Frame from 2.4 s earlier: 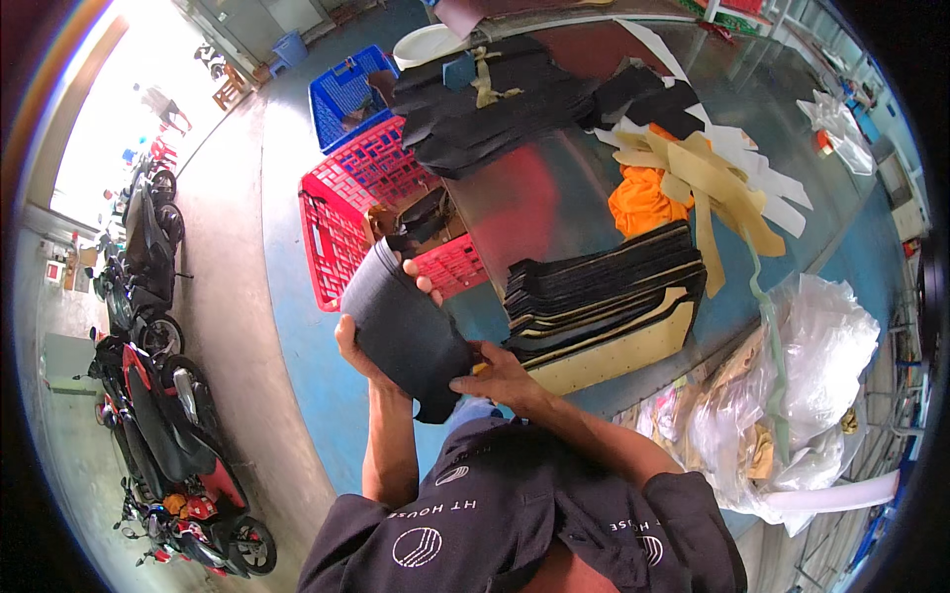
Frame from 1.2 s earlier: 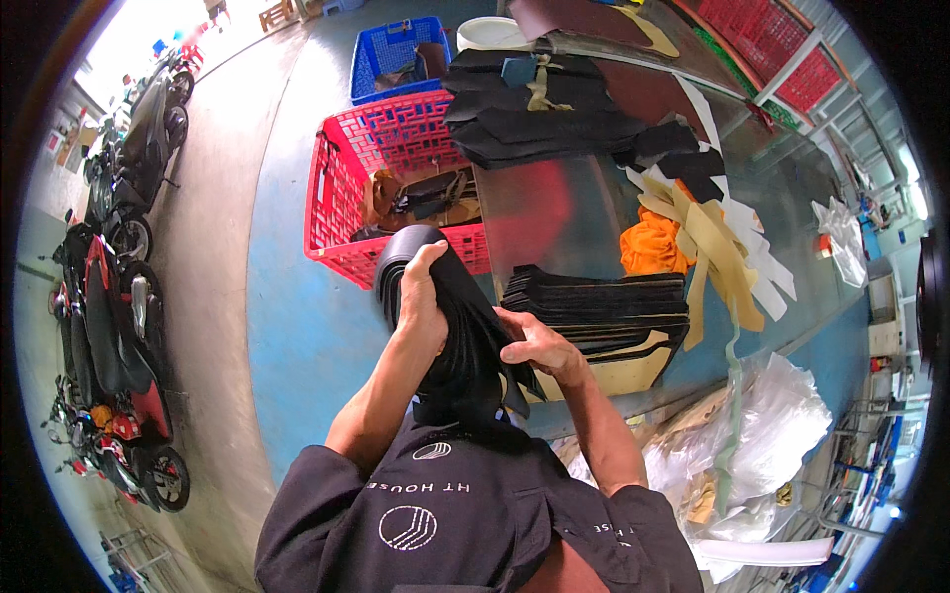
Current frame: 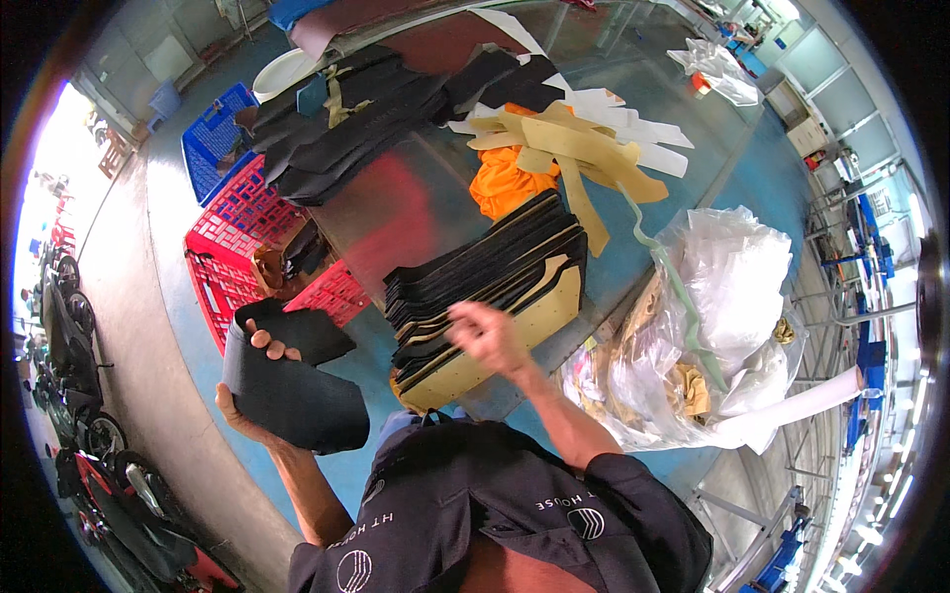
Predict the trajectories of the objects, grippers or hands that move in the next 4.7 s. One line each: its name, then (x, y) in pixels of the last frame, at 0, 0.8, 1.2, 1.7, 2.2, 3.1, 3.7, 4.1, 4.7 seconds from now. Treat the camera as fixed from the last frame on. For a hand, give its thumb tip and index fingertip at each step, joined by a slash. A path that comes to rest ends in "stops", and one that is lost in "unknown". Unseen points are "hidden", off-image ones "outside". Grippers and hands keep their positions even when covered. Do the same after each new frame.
bundle of black fabric pieces: (289, 394) (309, 400) (312, 389) (312, 389) (313, 401) (322, 397) (324, 397) (320, 402) (315, 406)
tan paper pattern strip: (520, 332) (496, 349) (494, 351) (516, 236) (576, 137) stops
thin stack of black fabric pieces: hidden hidden hidden (504, 339) (504, 339) (504, 339) (505, 341) (504, 340) (565, 369)
left hand: (222, 388)/(252, 323) (245, 384)/(274, 336) (248, 371)/(277, 326) (252, 368)/(279, 330) (248, 380)/(277, 342) (255, 376)/(284, 339) (260, 374)/(286, 339) (257, 380)/(283, 345) (250, 386)/(278, 346)
right hand: (456, 332)/(453, 313) (566, 283)/(581, 267) (564, 284)/(577, 283) (608, 175)/(609, 173) (595, 195)/(616, 180) (579, 285)/(572, 259) (579, 289)/(577, 272) (595, 313)/(591, 302) (712, 361)/(658, 309)

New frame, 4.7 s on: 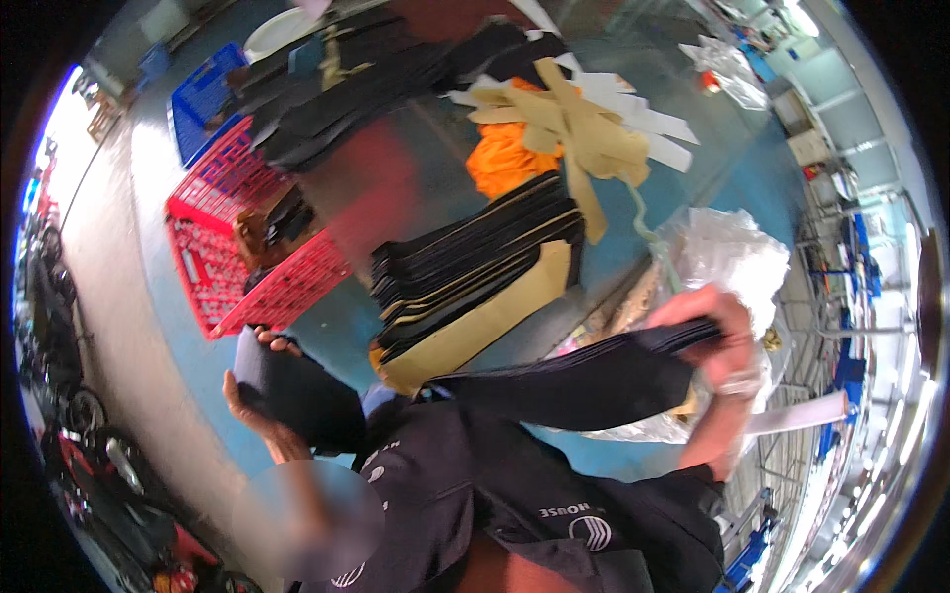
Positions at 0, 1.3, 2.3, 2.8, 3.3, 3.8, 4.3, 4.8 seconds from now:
bundle of black fabric pieces: (297, 394) (259, 409) (501, 505) outside (701, 568) (769, 522) (798, 483) (822, 467)
thin stack of black fabric pieces: (579, 385) (294, 374) hidden hidden hidden hidden hidden hidden
left hand: (229, 374)/(258, 330) (195, 366)/(233, 305) (416, 459)/(528, 440) (647, 568)/(659, 559) (735, 534)/(732, 533) (788, 493)/(781, 495) (819, 461)/(814, 466) (833, 451)/(827, 460)
right hand: (721, 382)/(665, 317) (407, 430)/(396, 424) (436, 474)/(444, 467) (537, 565)/(529, 553) (630, 552)/(633, 540) (705, 519)/(698, 507) (767, 493)/(765, 463) (798, 474)/(794, 462)

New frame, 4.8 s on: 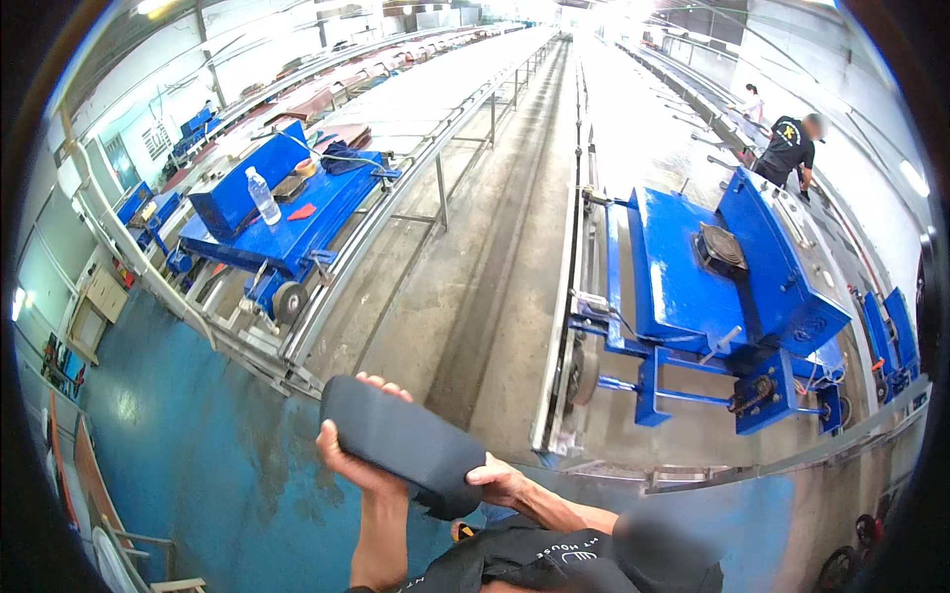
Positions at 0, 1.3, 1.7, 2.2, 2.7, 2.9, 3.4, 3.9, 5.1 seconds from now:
bundle of black fabric pieces: (401, 442) (483, 135) (475, 102) (429, 116) (428, 129) (428, 135) (445, 123) hidden hidden
left hand: (323, 423)/(363, 379) (466, 152)/(476, 157) (445, 108)/(444, 111) (394, 114)/(389, 116) (400, 140)/(387, 135) (399, 141)/(385, 140) (444, 100)/(432, 93) (565, 135)/(575, 126) (468, 434)/(479, 457)
right hand: (469, 478)/(437, 451) (501, 144)/(506, 144) (503, 118)/(503, 120) (452, 126)/(452, 131) (457, 141)/(457, 153) (467, 146)/(463, 164) (509, 183)/(506, 199) (520, 271)/(508, 283) (419, 482)/(412, 487)

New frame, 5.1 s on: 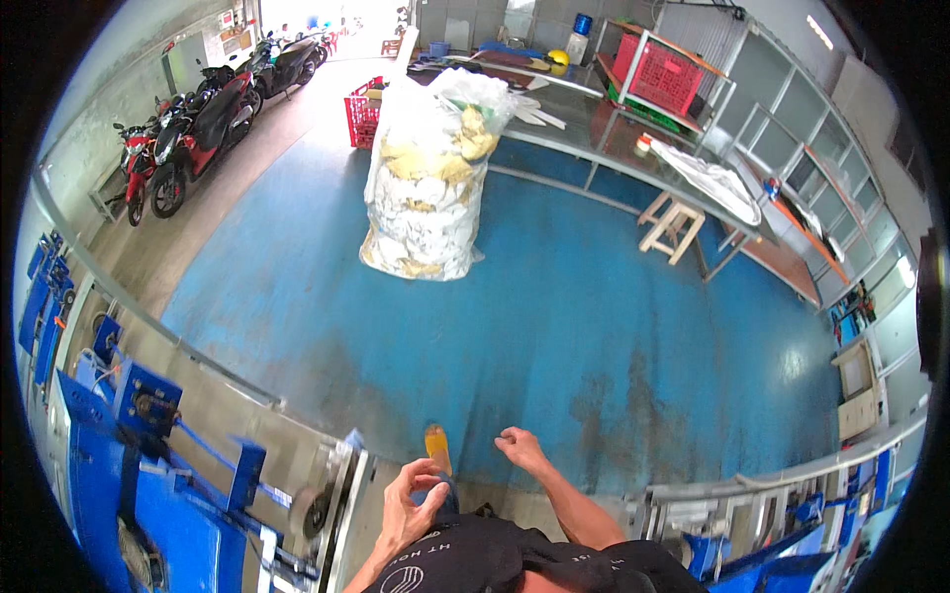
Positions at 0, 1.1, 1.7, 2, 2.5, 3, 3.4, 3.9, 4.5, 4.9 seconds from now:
tan paper pattern strip: hidden hidden (394, 98) (394, 98) (394, 98) (394, 105) (394, 99) (394, 105) (444, 89) (485, 86)
left hand: (444, 486)/(432, 463) (348, 380)/(351, 394) (215, 232)/(214, 237) (257, 195)/(256, 202) (333, 128)/(333, 133) (369, 114)/(368, 119) stops
right hand: (495, 440)/(503, 434) (378, 227)/(379, 232) (331, 190)/(338, 195) (353, 149)/(354, 152) (415, 119)/(422, 123) (429, 126)/(438, 129) (419, 120)/(431, 120) (425, 126)/(429, 128) (476, 81)/(480, 83) (502, 90)/(512, 88)

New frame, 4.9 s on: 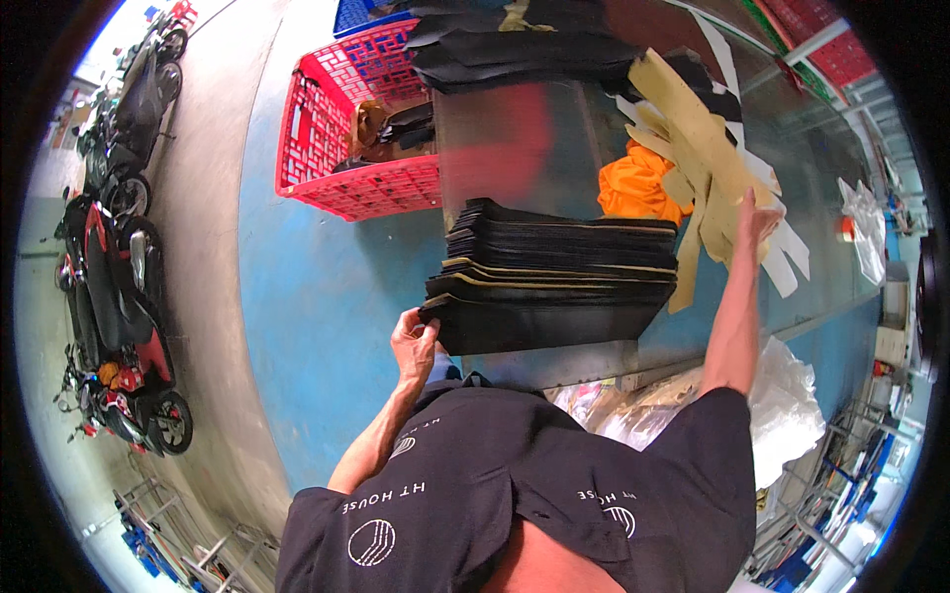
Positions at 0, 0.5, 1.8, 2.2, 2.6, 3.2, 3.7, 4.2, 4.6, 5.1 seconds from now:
tan paper pattern strip: (707, 148) (669, 154) (669, 154) (669, 154) (669, 154) (669, 154) (669, 154) (669, 154) (669, 154) hidden
tan paper pattern strip: hidden hidden (446, 314) (444, 319) (447, 315) (450, 320) (475, 310) (708, 248) (747, 178) (712, 192)
left hand: (434, 320)/(427, 310) (441, 327)/(434, 321) (445, 353)/(446, 336) (444, 354)/(446, 336) (445, 350)/(446, 336) (446, 349)/(445, 335) (451, 336)/(445, 331) (445, 330)/(436, 322) (443, 331)/(441, 320) (446, 322)/(442, 310)
right hand: (757, 198)/(779, 206) (467, 322)/(460, 302) (450, 309)/(455, 297) (452, 307)/(452, 307) (460, 313)/(460, 311) (459, 310)/(459, 310) (487, 295)/(484, 292) (786, 191)/(789, 179) (781, 121)/(790, 112) (478, 326)/(483, 287)

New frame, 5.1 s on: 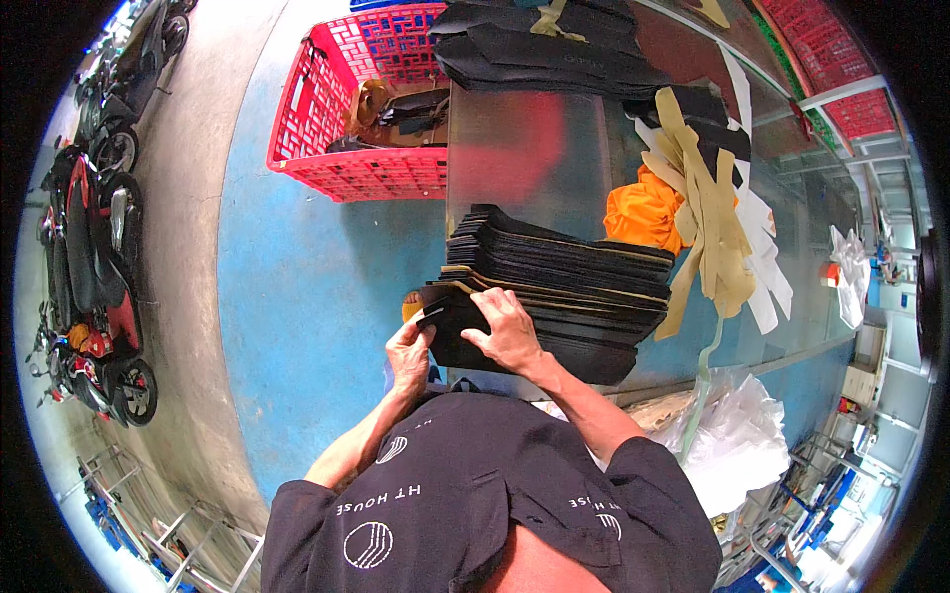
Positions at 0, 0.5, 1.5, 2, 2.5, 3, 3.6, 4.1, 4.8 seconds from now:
tan paper pattern strip: hidden hidden hidden hidden (445, 323) (445, 327) (523, 289) (741, 206) (706, 216)
right hand: (466, 335)/(475, 295) (465, 331)/(470, 304) (471, 347)/(470, 325) (466, 353)/(469, 325) (465, 325)/(466, 318) (468, 324)/(462, 320) (555, 278)/(543, 273) (818, 199)/(818, 200) (473, 314)/(473, 293)

